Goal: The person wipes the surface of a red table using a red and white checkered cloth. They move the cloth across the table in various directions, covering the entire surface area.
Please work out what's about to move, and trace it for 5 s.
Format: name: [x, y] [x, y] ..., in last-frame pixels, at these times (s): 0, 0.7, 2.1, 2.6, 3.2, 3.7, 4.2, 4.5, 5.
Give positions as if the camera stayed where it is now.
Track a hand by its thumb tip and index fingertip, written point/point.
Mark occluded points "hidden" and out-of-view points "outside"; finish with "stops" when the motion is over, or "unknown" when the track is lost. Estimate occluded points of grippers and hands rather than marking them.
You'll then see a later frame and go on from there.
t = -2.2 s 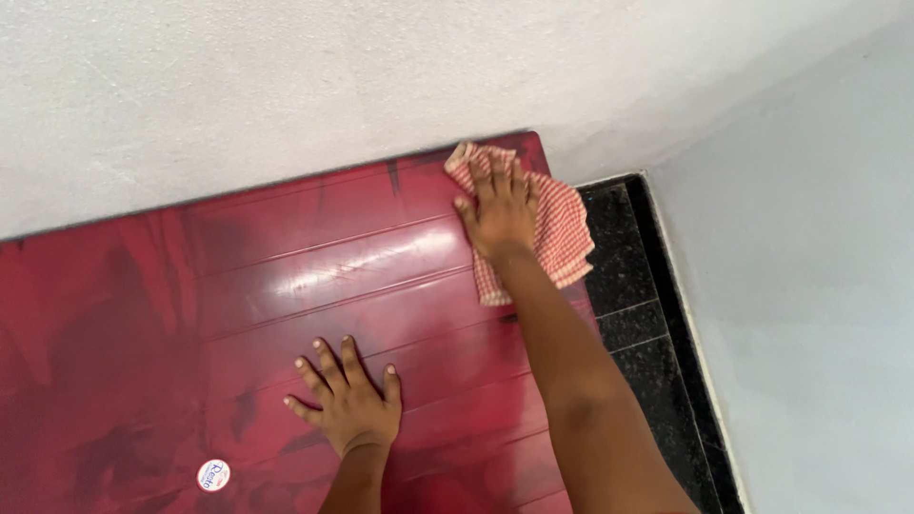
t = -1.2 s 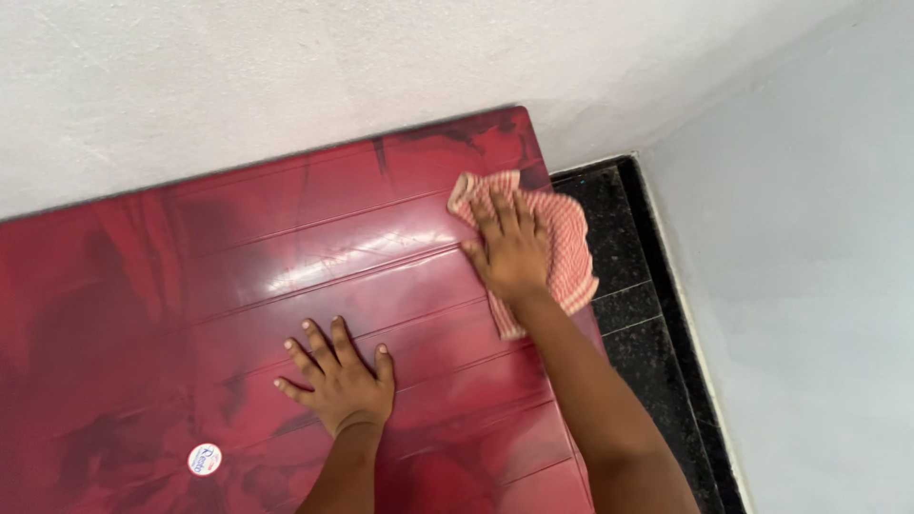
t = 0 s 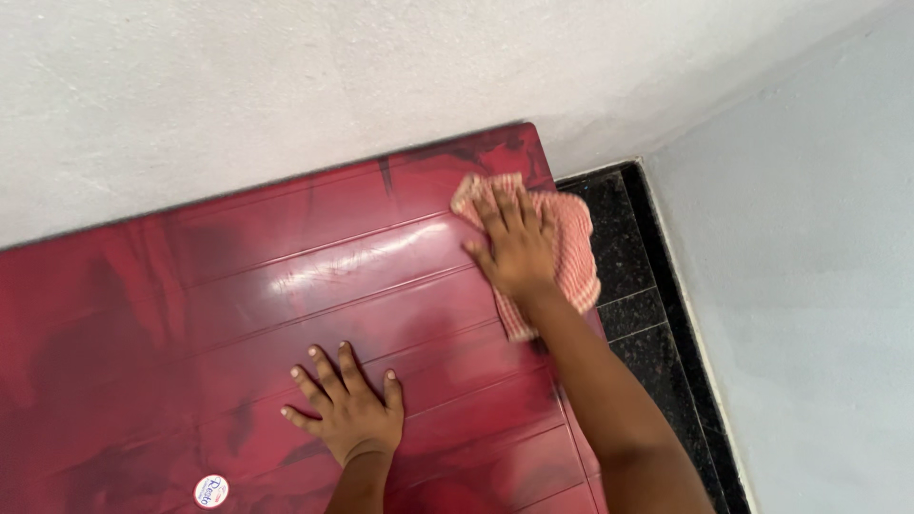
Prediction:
red and white checkered cloth: [528, 251] [547, 246] [419, 292] [516, 196] [558, 352] [500, 213] [590, 362] [588, 377] [486, 395]
left hand: [390, 376]/[341, 345] [391, 373]/[342, 343] [392, 370]/[342, 341] [392, 368]/[342, 336] [390, 364]/[340, 337] [394, 363]/[343, 333] [397, 361]/[344, 332] stops
right hand: [466, 242]/[481, 197] [504, 229]/[518, 185] [412, 280]/[415, 231] [471, 185]/[499, 146] [513, 346]/[534, 302] [456, 209]/[467, 172] [552, 346]/[577, 310] [561, 354]/[579, 320] [448, 403]/[444, 360]

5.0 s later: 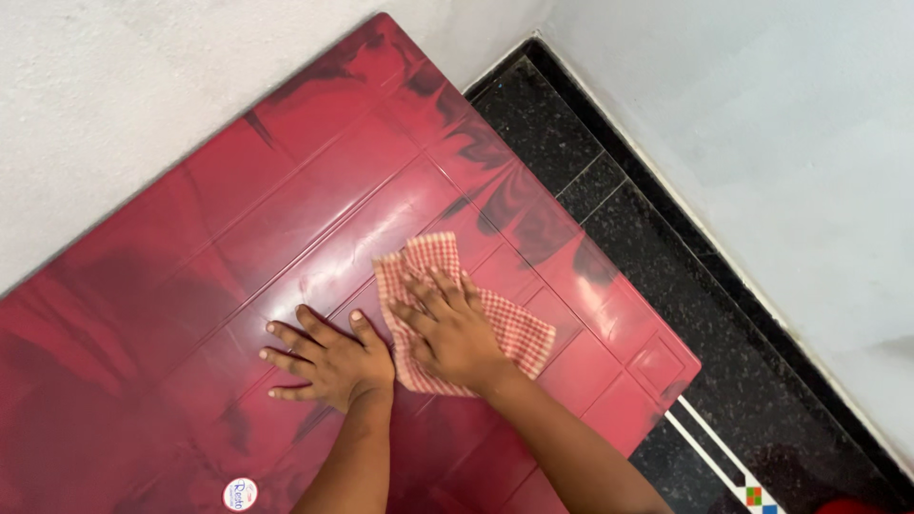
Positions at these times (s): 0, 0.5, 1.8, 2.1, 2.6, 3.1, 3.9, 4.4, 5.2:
red and white checkered cloth: [454, 317] [525, 289] [502, 243] [559, 312] [616, 423] [661, 373] [459, 293] [607, 321] [587, 293]
left hand: [356, 312]/[294, 310] [360, 316]/[293, 312] [357, 323]/[286, 324] [357, 330]/[284, 330] [354, 330]/[280, 331] [357, 325]/[286, 328] [359, 320]/[288, 318] [356, 313]/[285, 312] [352, 318]/[264, 315]
right hand: [421, 338]/[401, 300] [477, 287]/[488, 243] [461, 239]/[481, 198] [519, 306]/[536, 267] [586, 408]/[613, 374] [663, 349]/[682, 337] [412, 310]/[412, 264] [576, 293]/[600, 254] [559, 259]/[574, 239]

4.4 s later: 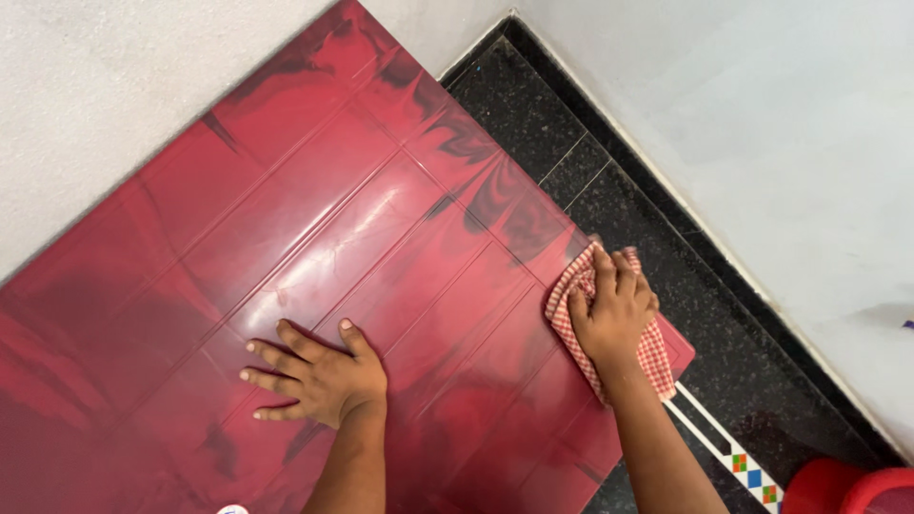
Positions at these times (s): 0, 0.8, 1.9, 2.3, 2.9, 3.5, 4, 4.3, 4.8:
red and white checkered cloth: [607, 320] [585, 292] [537, 392] [537, 366] [549, 355] [332, 393] [424, 246] [351, 325] [327, 332]
left hand: [347, 324]/[273, 326] [342, 329]/[251, 329] [409, 284]/[319, 268] [383, 322]/[337, 283] [257, 433]/[167, 407] [248, 436]/[163, 409] [242, 436]/[156, 412] stops
right hand: [573, 292]/[597, 251] [555, 258]/[570, 237] [493, 394]/[504, 361] [496, 373]/[508, 335] [507, 361]/[522, 328] [288, 434]/[283, 387] [370, 256]/[393, 211] [299, 369]/[305, 325] [278, 376]/[276, 328]

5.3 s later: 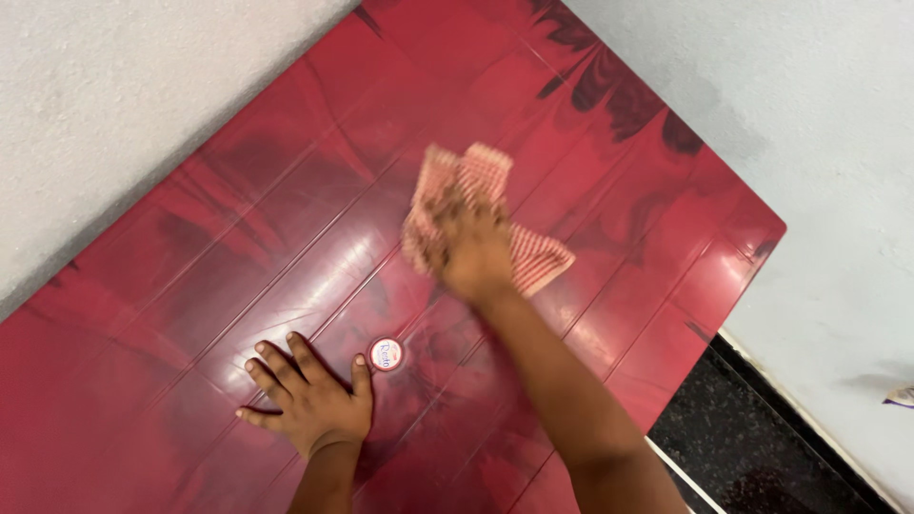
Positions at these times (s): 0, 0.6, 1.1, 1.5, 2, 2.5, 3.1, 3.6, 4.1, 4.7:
red and white checkered cloth: [477, 221] [519, 263] [583, 148] [570, 116] [498, 194] [410, 295] [604, 135] [543, 237] [463, 378] [608, 256]
right hand: [434, 243]/[436, 199] [476, 287]/[481, 244] [534, 141]/[569, 106] [521, 117]/[546, 75] [442, 204]/[464, 165] [378, 333]/[353, 302] [553, 127]/[578, 89] [484, 229]/[507, 189] [409, 408]/[404, 362] [555, 250]/[584, 208]

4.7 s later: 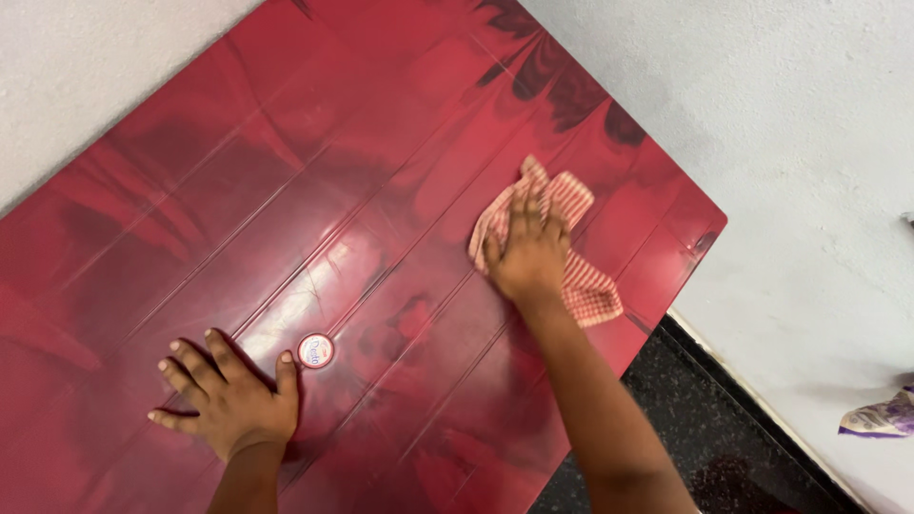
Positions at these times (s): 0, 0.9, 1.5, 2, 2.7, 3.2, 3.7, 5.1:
red and white checkered cloth: [543, 240] [503, 265] [522, 357] [601, 219] [526, 355] [560, 398] [628, 271] [535, 412]
left hand: [289, 356]/[206, 330] [292, 357]/[207, 335] [290, 357]/[206, 332] [292, 361]/[206, 339] [297, 362]/[211, 339] [293, 364]/[209, 342] [286, 367]/[198, 347] [287, 361]/[199, 338]
right hand: [491, 234]/[521, 192] [451, 265]/[474, 222] [468, 369]/[480, 317] [554, 205]/[584, 168] [471, 356]/[497, 308] [511, 402]/[521, 361] [587, 248]/[617, 222] [491, 416]/[516, 374]

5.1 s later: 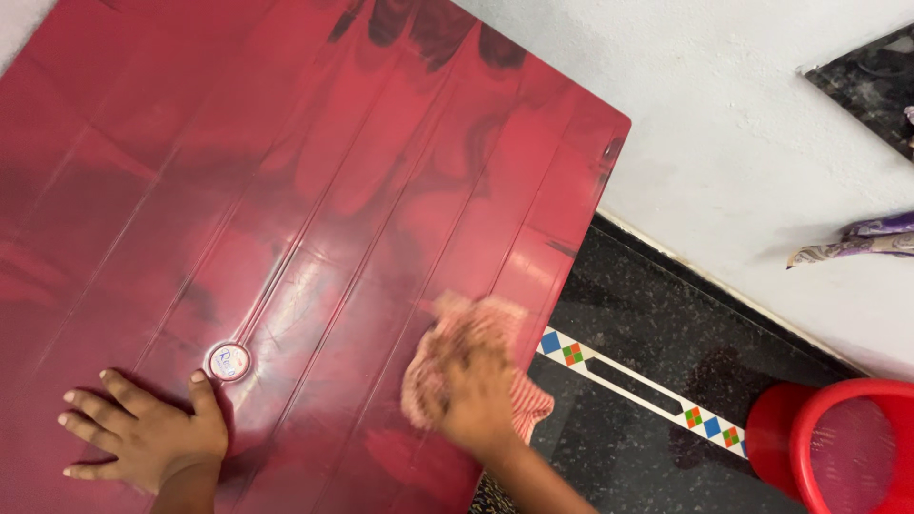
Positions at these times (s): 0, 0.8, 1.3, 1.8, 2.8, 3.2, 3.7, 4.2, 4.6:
red and white checkered cloth: [471, 371] [590, 129] [555, 189] [444, 334] [439, 276] [437, 263] [347, 440] [398, 219] [310, 347]
right hand: [429, 385]/[446, 338] [564, 126]/[588, 98] [518, 194]/[532, 153] [396, 353]/[389, 309] [409, 265]/[428, 211] [400, 256]/[427, 199] [311, 459]/[316, 390] [362, 216]/[376, 161] [278, 356]/[269, 304]

